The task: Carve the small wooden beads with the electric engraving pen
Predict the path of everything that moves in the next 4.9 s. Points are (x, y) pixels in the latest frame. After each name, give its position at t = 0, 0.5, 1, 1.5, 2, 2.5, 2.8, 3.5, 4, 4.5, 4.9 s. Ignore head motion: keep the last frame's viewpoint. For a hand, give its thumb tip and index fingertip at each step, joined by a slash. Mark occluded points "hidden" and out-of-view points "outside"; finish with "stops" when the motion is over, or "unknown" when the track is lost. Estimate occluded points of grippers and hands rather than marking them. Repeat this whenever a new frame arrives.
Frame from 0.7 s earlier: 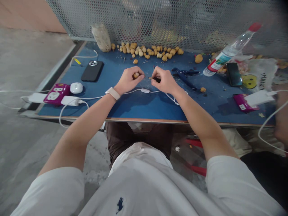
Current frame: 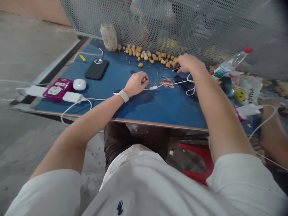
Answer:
black electric engraving pen: (176, 68) (172, 68) (182, 61) (171, 83) (161, 83) (161, 81) (161, 81) (161, 82) (161, 82) stops
right hand: (178, 73)/(174, 68) (170, 68)/(172, 69) (169, 63)/(176, 67) (161, 87)/(166, 84) (152, 86)/(155, 84) (154, 84)/(155, 83) (154, 84)/(155, 83) (154, 84)/(155, 83) (153, 85)/(153, 83) stops

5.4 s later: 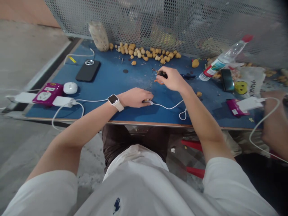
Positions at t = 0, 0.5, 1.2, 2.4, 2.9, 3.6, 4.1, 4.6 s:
black electric engraving pen: (162, 74) (154, 79) (155, 79) (153, 80) stops
small tan wooden bead: (146, 100) (145, 97) (145, 92) (142, 73) (141, 78) stops
left hand: (149, 103)/(145, 104) (149, 99)/(145, 102) (150, 97)/(149, 96) (147, 75)/(145, 68) (146, 71)/(145, 70) stops
right hand: (152, 76)/(155, 76) (147, 78)/(147, 78) (147, 78)/(148, 79) (146, 81)/(148, 81) (144, 83)/(146, 82) stops

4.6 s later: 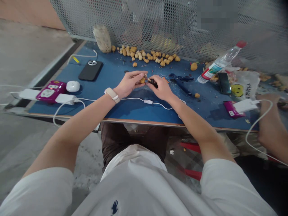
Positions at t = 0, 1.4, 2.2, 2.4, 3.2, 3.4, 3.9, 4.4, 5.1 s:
left hand: (146, 72)/(146, 73) (144, 75)/(146, 72) (144, 74)/(145, 73) (145, 74)/(146, 73) (143, 75)/(147, 75) (142, 75)/(145, 78) (142, 75)/(145, 77) (142, 78)/(146, 77) (142, 78)/(146, 76)

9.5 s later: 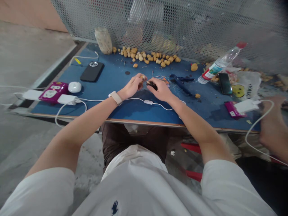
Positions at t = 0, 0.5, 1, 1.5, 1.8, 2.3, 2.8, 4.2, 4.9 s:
left hand: (141, 78)/(144, 80) (142, 79)/(144, 81) (143, 77)/(144, 81) (142, 78)/(144, 81) (143, 77)/(144, 81) (143, 78)/(145, 80) (143, 77)/(144, 81) (145, 68)/(144, 81) (147, 67)/(144, 81)

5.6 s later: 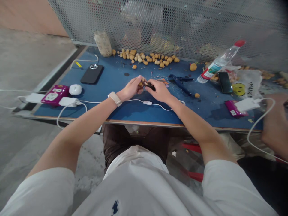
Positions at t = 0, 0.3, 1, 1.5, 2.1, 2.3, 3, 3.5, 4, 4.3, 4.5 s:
left hand: (144, 68)/(144, 82) (143, 68)/(144, 81) (143, 69)/(144, 81) (142, 72)/(143, 78) (143, 70)/(143, 78) (143, 69)/(143, 78) (144, 67)/(142, 80) (142, 67)/(140, 81) (143, 68)/(140, 84) stops

